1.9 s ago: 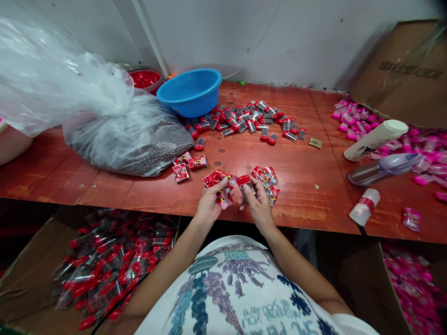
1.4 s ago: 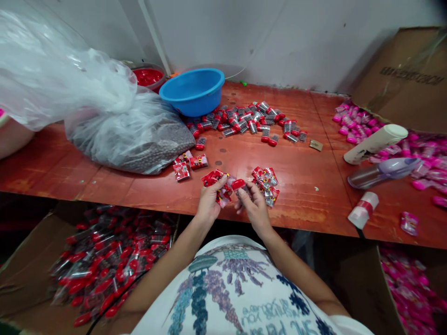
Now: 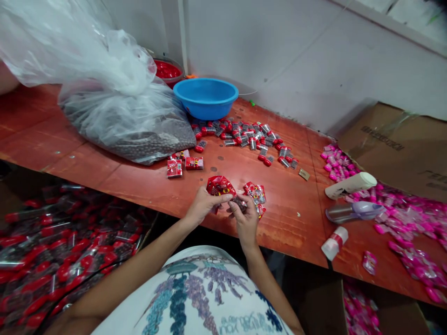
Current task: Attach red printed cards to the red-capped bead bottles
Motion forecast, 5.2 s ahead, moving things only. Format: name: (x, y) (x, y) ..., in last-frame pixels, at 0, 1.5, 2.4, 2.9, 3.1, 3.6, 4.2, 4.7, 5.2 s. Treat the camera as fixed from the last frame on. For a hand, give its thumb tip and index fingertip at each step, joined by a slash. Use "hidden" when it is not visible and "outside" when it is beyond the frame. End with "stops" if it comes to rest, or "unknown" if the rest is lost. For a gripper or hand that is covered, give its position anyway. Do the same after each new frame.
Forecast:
stack of red printed cards: (218, 188) (216, 189) (224, 197) (224, 193) (224, 188) (215, 181) (220, 186) (219, 188) (220, 184)
red-capped bead bottle: (238, 201) (235, 202) (261, 206) hidden hidden hidden hidden hidden hidden
red-capped bead bottle: (268, 160) (268, 160) (268, 160) (268, 160) (268, 160) (271, 173) (245, 189) (238, 192) (235, 193)
left hand: (232, 196)/(228, 195) (232, 198)/(224, 197) (230, 202)/(228, 197) (234, 195)/(233, 189) (233, 190)/(231, 186) (222, 176)/(220, 173) (231, 181)/(227, 181) (232, 183)/(228, 181) (235, 189)/(228, 184)
right hand: (233, 203)/(236, 196) (232, 208)/(238, 190) (260, 205)/(264, 201) (240, 194)/(237, 182) (253, 175)/(245, 167) (271, 173)/(268, 169) (245, 193)/(247, 185) (240, 196)/(240, 188) (235, 200)/(235, 188)

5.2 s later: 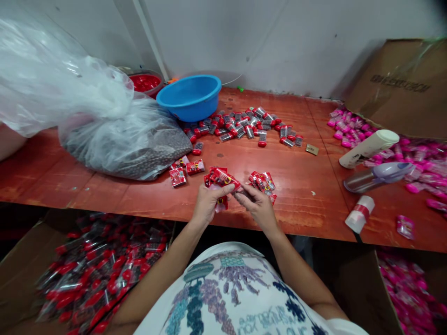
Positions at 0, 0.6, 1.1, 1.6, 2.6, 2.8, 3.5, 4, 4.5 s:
stack of red printed cards: (217, 183) (220, 184) (221, 185) (219, 185) (226, 191) (228, 191) (215, 181) (215, 182) (221, 186)
red-capped bead bottle: (262, 140) (262, 140) (262, 140) (262, 140) (262, 140) (262, 140) (263, 144) (260, 161) (243, 184)
left hand: (234, 185)/(226, 181) (237, 193)/(230, 189) (239, 195)/(229, 191) (237, 192)/(230, 191) (231, 185)/(231, 184) (236, 185)/(234, 183) (221, 175)/(220, 173) (222, 173)/(219, 173) (228, 176)/(225, 174)
right hand: (238, 196)/(236, 184) (239, 199)/(241, 185) (239, 206)/(236, 191) (239, 204)/(240, 186) unknown

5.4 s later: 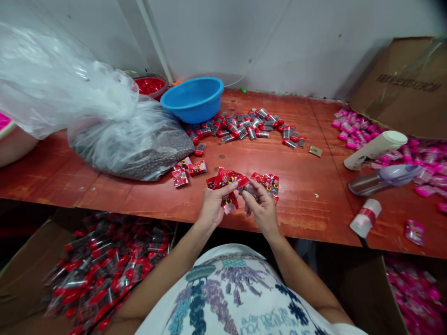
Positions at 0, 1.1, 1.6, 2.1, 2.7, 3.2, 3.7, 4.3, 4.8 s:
stack of red printed cards: (223, 184) (224, 184) (229, 183) (221, 184) (225, 187) (226, 190) (232, 196) (238, 198) (236, 184)
red-capped bead bottle: (247, 186) (245, 190) (248, 191) (244, 188) (245, 189) (247, 193) (288, 187) hidden hidden
left hand: (238, 183)/(232, 179) (242, 191)/(236, 174) (246, 194)/(240, 190) (239, 186)/(232, 183) (243, 194)/(237, 189) (243, 194)/(236, 183) (234, 191)/(236, 182) (243, 195)/(246, 192) (246, 183)/(242, 179)
right hand: (245, 193)/(247, 179) (244, 198)/(245, 185) (245, 197)/(249, 187) (244, 198)/(244, 182) (244, 196)/(245, 180) (242, 201)/(242, 192) (287, 191)/(288, 187) (246, 205)/(245, 199) (257, 174)/(253, 168)

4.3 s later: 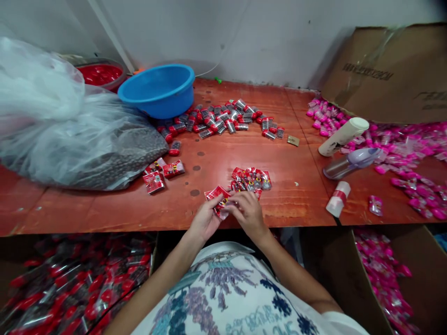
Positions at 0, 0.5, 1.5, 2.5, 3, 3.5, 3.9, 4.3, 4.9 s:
stack of red printed cards: (219, 200) (215, 185) (199, 185) (191, 187) (190, 188) (191, 190) (194, 191) (197, 188) (201, 190)
red-capped bead bottle: (269, 135) (269, 135) (221, 181) (218, 194) (220, 195) (221, 197) (224, 195) (221, 194) (220, 195)
left hand: (224, 195)/(226, 192) (225, 183)/(221, 180) (204, 176)/(201, 175) (214, 192)/(202, 177) (215, 193)/(203, 179) (215, 197)/(209, 183) (219, 200)/(210, 184) (220, 195)/(214, 190) (221, 194)/(214, 195)
right hand: (227, 206)/(226, 200) (236, 172)/(232, 166) (228, 188)/(224, 179) (227, 202)/(223, 188) (228, 205)/(225, 191) (230, 205)/(226, 192) (231, 204)/(228, 191) (227, 202)/(226, 189) (225, 201)/(225, 194)

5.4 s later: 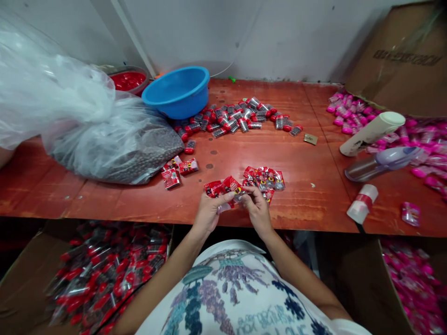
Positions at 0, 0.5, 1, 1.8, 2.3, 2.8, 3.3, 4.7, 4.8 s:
stack of red printed cards: (218, 192) (233, 183) (264, 209) (309, 247) (303, 244) (224, 202) (172, 122) (213, 171) (212, 179)
bunch of carded bead bottles: (263, 181) (260, 183) (282, 202) (310, 266) hidden hidden hidden hidden hidden
heap of red-capped bead bottles: (233, 117) (233, 117) (233, 117) (233, 117) (233, 117) (233, 117) (227, 118) (257, 140) (257, 140)
left hand: (236, 194)/(232, 187) (245, 193)/(235, 169) unknown
right hand: (242, 196)/(242, 190) (259, 197)/(270, 170) (282, 222)/(280, 186) (317, 263)/(316, 255) (301, 270)/(306, 244) (235, 209)/(234, 209) (222, 121)/(223, 116) (229, 175)/(230, 170) (227, 186)/(228, 180)

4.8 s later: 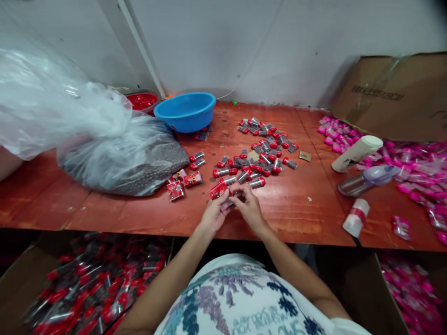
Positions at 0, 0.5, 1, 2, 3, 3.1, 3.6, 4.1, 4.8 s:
stack of red printed cards: (219, 192) (208, 217) (203, 218) (210, 213) (204, 211) (205, 210) (211, 208) (218, 211) (214, 212)
red-capped bead bottle: (257, 182) (257, 182) (242, 203) (231, 212) (230, 216) (231, 216) (233, 216) (237, 216) (259, 206)
left hand: (230, 192)/(229, 192) (217, 213)/(214, 211) (207, 208)/(206, 209) (213, 203)/(211, 204) (224, 213)/(218, 209) (226, 216)/(220, 210) (229, 220)/(223, 212) (235, 220)/(232, 213) (224, 210)/(221, 208)
right hand: (232, 199)/(233, 193) (237, 203)/(232, 198) (239, 209)/(240, 198) (230, 219)/(231, 205) (228, 223)/(228, 212) (229, 223)/(231, 211) (228, 223)/(234, 212) (236, 226)/(237, 206) (256, 204)/(253, 198)

